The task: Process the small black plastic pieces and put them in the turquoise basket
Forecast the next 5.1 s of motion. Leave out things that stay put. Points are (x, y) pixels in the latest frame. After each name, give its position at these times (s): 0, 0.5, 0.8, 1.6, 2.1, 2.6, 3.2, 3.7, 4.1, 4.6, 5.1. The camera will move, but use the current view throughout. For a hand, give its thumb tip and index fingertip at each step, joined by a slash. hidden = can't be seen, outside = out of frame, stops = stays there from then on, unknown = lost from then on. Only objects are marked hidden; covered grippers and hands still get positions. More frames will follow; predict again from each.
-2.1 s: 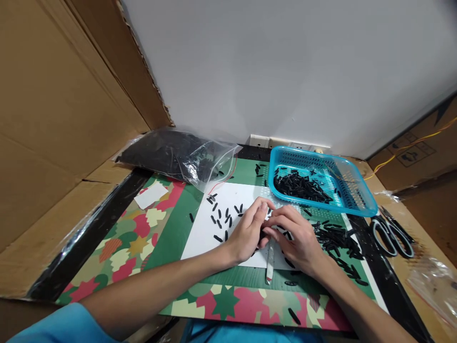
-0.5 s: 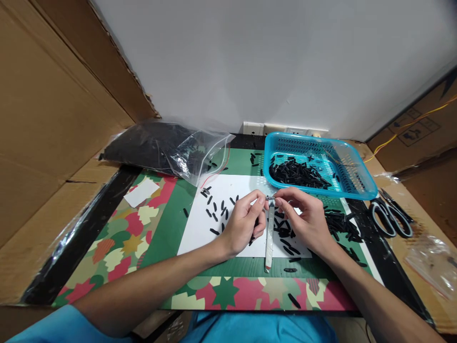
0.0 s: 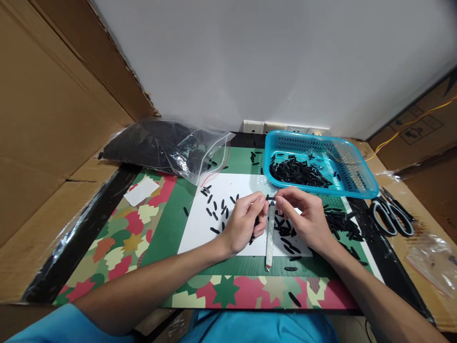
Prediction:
right hand: (276, 198)/(274, 204) (276, 200)/(276, 209) (275, 201)/(275, 208) (263, 222)/(255, 221) (271, 209)/(269, 212) (274, 202)/(274, 207) (273, 203)/(271, 205) stops

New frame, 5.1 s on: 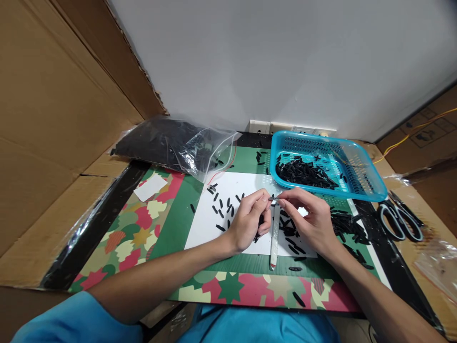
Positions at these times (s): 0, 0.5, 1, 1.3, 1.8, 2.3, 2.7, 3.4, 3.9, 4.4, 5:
white metal tweezers: (275, 236) (275, 236) (275, 236) (275, 236) (274, 235) (320, 190) (325, 218) (301, 227) (302, 230) (304, 229) (312, 218)
handful of black plastic pieces: (261, 224) (260, 224) (260, 226) (258, 225) (258, 224) (256, 233) (256, 232) (257, 233) (260, 232) (259, 232) (260, 227)
small black plastic piece: (275, 199) (275, 199) (274, 196) (271, 194) (269, 193) (271, 195) (271, 196) (268, 192) (271, 195) (273, 194) (272, 189)
right hand: (281, 200)/(277, 203) (281, 202)/(277, 204) (281, 205)/(279, 206) (276, 226)/(270, 228) (281, 228)/(283, 233) (311, 188)/(321, 187) (301, 208)/(297, 218) (284, 211)/(281, 212) (284, 211)/(279, 218) (287, 206)/(285, 214) (283, 204)/(291, 209)

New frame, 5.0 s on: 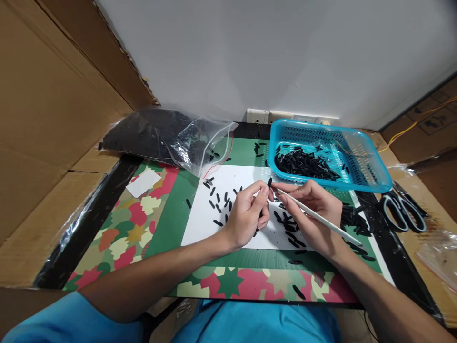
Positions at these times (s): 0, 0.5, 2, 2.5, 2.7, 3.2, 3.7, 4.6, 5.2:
white metal tweezers: (313, 213) (309, 221) (311, 214) (296, 220) (288, 225) (277, 233) stops
small black plastic piece: (270, 183) (270, 183) (270, 181) (267, 180) (268, 182) (271, 185) (280, 191) hidden hidden
right hand: (282, 198)/(290, 204) (281, 203)/(285, 206) (279, 198)/(286, 204) (280, 200)/(275, 204) (275, 205)/(267, 208) (281, 198)/(273, 182) (289, 194)/(285, 194) (263, 221)/(265, 228) (282, 192)/(281, 197)

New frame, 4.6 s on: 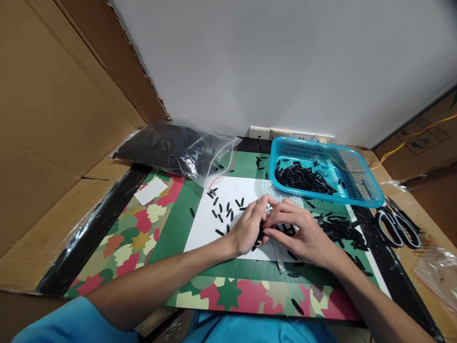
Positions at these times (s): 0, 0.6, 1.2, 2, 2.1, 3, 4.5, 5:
left hand: (268, 194)/(278, 210) (275, 201)/(272, 215) (276, 201)/(269, 214) (273, 200)/(269, 211) (273, 200)/(269, 211) (272, 200)/(269, 210) (273, 196)/(278, 207) (274, 197)/(280, 203)
right hand: (265, 230)/(267, 237) (283, 202)/(282, 207) (282, 203)/(277, 207) (282, 204)/(278, 206) (282, 204)/(278, 206) (281, 205)/(277, 206) (267, 226)/(260, 225) (268, 224)/(269, 230)

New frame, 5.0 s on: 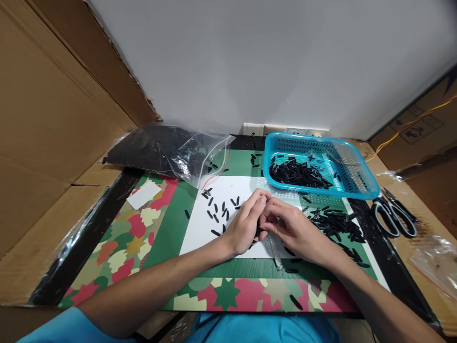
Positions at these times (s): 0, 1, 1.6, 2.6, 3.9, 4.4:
left hand: (267, 196)/(274, 201) (266, 195)/(263, 215) (267, 197)/(265, 212) (266, 197)/(261, 217) (267, 198)/(265, 214) (266, 198)/(264, 215)
right hand: (263, 223)/(264, 229) (274, 202)/(273, 203) (276, 202)/(275, 208) (276, 200)/(276, 211) (277, 202)/(279, 212) (278, 204)/(280, 212)

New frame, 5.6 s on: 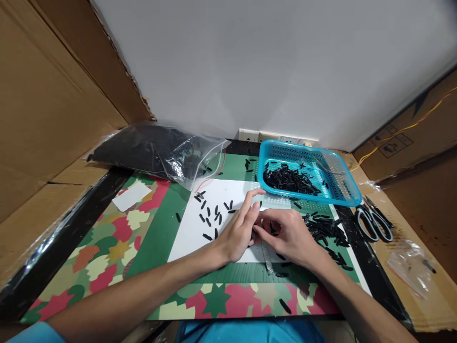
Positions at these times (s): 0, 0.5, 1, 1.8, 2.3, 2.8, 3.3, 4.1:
left hand: (260, 202)/(265, 196) (261, 202)/(267, 199) (264, 204)/(260, 218) (260, 203)/(255, 218) (260, 202)/(255, 219) (260, 201)/(257, 218) stops
right hand: (257, 227)/(256, 232) (256, 227)/(256, 232) (264, 216)/(265, 217) (268, 208)/(267, 207) (267, 207)/(268, 211) stops

